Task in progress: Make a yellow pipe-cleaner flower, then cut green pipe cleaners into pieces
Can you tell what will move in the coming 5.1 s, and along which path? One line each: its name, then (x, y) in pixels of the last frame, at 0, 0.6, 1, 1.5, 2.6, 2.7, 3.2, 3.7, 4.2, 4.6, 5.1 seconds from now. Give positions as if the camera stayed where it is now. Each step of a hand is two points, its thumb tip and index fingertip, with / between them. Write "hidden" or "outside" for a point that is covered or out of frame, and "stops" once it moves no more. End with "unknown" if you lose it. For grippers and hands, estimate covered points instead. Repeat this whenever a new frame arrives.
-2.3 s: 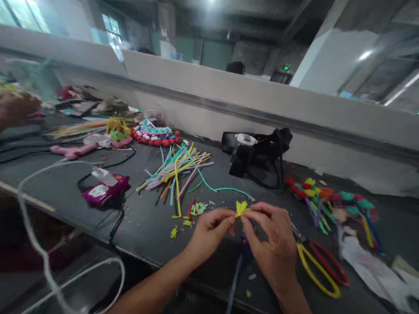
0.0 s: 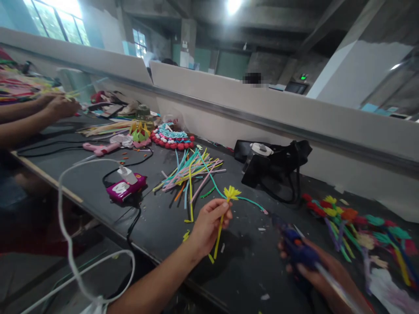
yellow pipe-cleaner flower: (230, 195) (237, 202) (239, 203) (238, 203) (232, 199) (228, 194) (220, 188) (232, 198) (245, 209) (250, 215) (249, 216)
blue hot glue gun: (296, 248) (271, 243) (270, 243) (270, 242) (267, 250) (262, 250) (253, 253) (256, 258) stops
left hand: (229, 204)/(231, 206) (236, 211)/(236, 214) (237, 212)/(237, 215) (236, 212)/(237, 215) (231, 207)/(232, 210) (226, 203)/(228, 205) (220, 197)/(220, 199) (230, 207)/(230, 210) (243, 218)/(242, 222) (247, 224)/(247, 228) (248, 227)/(248, 228)
right hand: (293, 261)/(284, 245) (263, 260)/(259, 248) (261, 260)/(259, 248) (260, 259)/(260, 245) (256, 260)/(261, 246) (256, 258)/(262, 245) (259, 258)/(259, 249) (223, 256)/(219, 260) (262, 233)/(260, 234) (257, 227)/(257, 224) (258, 227)/(257, 224)

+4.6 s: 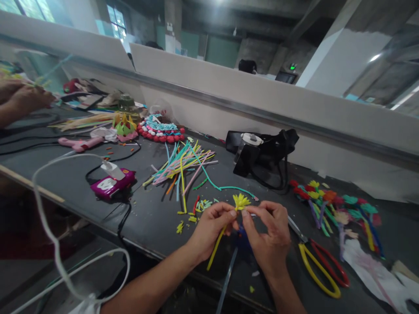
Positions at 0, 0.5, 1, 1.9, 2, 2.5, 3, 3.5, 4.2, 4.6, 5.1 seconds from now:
yellow pipe-cleaner flower: (240, 203) (240, 204) (239, 204) (240, 205) (240, 204) (233, 197) (228, 194) stops
blue hot glue gun: (244, 241) (244, 241) (244, 241) (244, 241) (244, 241) (244, 241) (247, 240) (272, 224) (259, 224) stops
left hand: (237, 212)/(237, 215) (238, 214)/(239, 215) (237, 211)/(238, 216) (239, 215)/(239, 217) (237, 214)/(237, 215) (230, 204)/(232, 209) (227, 201)/(228, 206) stops
right hand: (247, 213)/(247, 211) (247, 213)/(247, 211) (247, 213)/(251, 212) (249, 212)/(250, 212) (249, 213)/(250, 210) (250, 220)/(249, 219) (256, 247)/(253, 243) (271, 236)/(258, 235) (251, 239)/(251, 230) (251, 237)/(250, 228) (250, 237)/(250, 225)

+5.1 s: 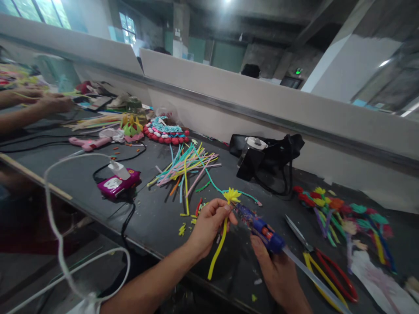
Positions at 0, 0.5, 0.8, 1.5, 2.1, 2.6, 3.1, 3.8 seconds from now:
yellow pipe-cleaner flower: (231, 197) (230, 197) (226, 192) (205, 176) (198, 172) (212, 183) (235, 198) (240, 205)
blue hot glue gun: (263, 230) (262, 231) (268, 241) (240, 248) (243, 252) stops
small yellow pipe-cleaner petal: hidden hidden hidden hidden hidden (233, 214) (245, 216) (246, 217)
left hand: (231, 206)/(229, 211) (230, 205)/(229, 210) (225, 201)/(225, 206) (204, 184)/(205, 186) (198, 181)/(199, 183) (212, 190)/(212, 194) (235, 206)/(235, 211) (240, 213)/(238, 216)
right hand: (253, 243)/(254, 231) (250, 245)/(253, 233) (258, 246)/(258, 235) (246, 248)/(246, 243) (193, 215)/(194, 214) (238, 212)/(234, 214) (250, 219)/(248, 214) (253, 220)/(251, 222)

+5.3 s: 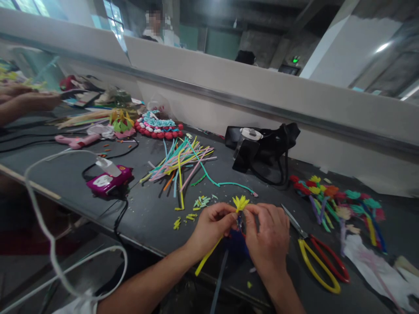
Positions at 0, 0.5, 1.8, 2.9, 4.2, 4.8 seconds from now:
yellow pipe-cleaner flower: (240, 205) (239, 204) (240, 205) (243, 207) (224, 191) (215, 186)
blue hot glue gun: (238, 243) (238, 243) (238, 243) (238, 243) (238, 243) (275, 231)
left hand: (241, 215)/(239, 216) (239, 213)/(236, 215) (240, 215)/(238, 216) (240, 218)/(240, 221) (225, 201)/(226, 204) (216, 193)/(217, 199)
right hand: (248, 210)/(247, 211) (249, 211)/(248, 205) (248, 212)/(248, 212) (247, 214)/(247, 212) (244, 242)/(246, 233) (269, 238)/(261, 226)

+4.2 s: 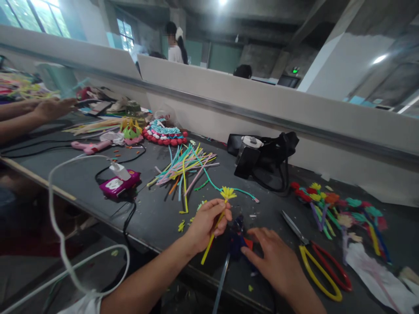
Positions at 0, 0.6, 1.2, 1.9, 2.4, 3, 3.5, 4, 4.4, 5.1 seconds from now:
yellow pipe-cleaner flower: (227, 194) (219, 190) (223, 195) (225, 196) (225, 195) (222, 193) (192, 173) (189, 172) (201, 179) (227, 187)
blue hot glue gun: (238, 243) (274, 233) (256, 229) (255, 229) (255, 229) (270, 248) (240, 248) (238, 259) stops
left hand: (228, 204)/(229, 207) (219, 197)/(220, 202) (223, 201)/(223, 206) (226, 202)/(225, 208) (226, 202)/(226, 209) (222, 200)/(223, 205) (192, 181)/(195, 184) (190, 180)/(193, 183) (200, 185)/(203, 189) (226, 195)/(226, 199)
right hand: (246, 246)/(248, 237) (270, 240)/(261, 229) (248, 238)/(241, 236) (245, 241)/(246, 233) (242, 241)/(244, 233) (262, 256)/(253, 241) (246, 261)/(244, 251) (209, 220)/(205, 222) (212, 213)/(208, 214) (234, 211)/(232, 212)

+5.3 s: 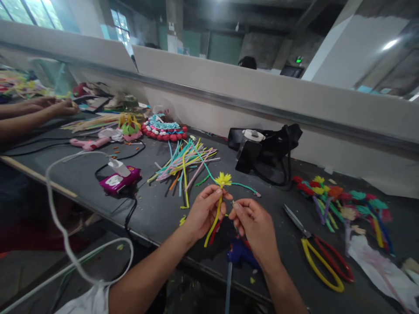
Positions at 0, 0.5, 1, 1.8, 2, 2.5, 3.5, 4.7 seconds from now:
yellow pipe-cleaner flower: (223, 181) (226, 186) (215, 177) (229, 190) (233, 194) (240, 200) (240, 203) (243, 204)
small yellow pipe-cleaner petal: hidden hidden (224, 214) (242, 209) (247, 207) (243, 205) hidden hidden
left hand: (223, 191)/(223, 194) (225, 196)/(225, 199) (216, 187)/(216, 190) (229, 200)/(230, 202) (232, 202)/(234, 205) (237, 208)/(239, 214) (241, 211)/(239, 218) (238, 208)/(238, 215)
right hand: (235, 204)/(234, 208) (231, 208)/(230, 212) (226, 244)/(227, 255) (237, 222)/(234, 210) (252, 211)/(251, 207) (249, 208)/(248, 207) (249, 209)/(248, 209) (250, 212)/(251, 207)

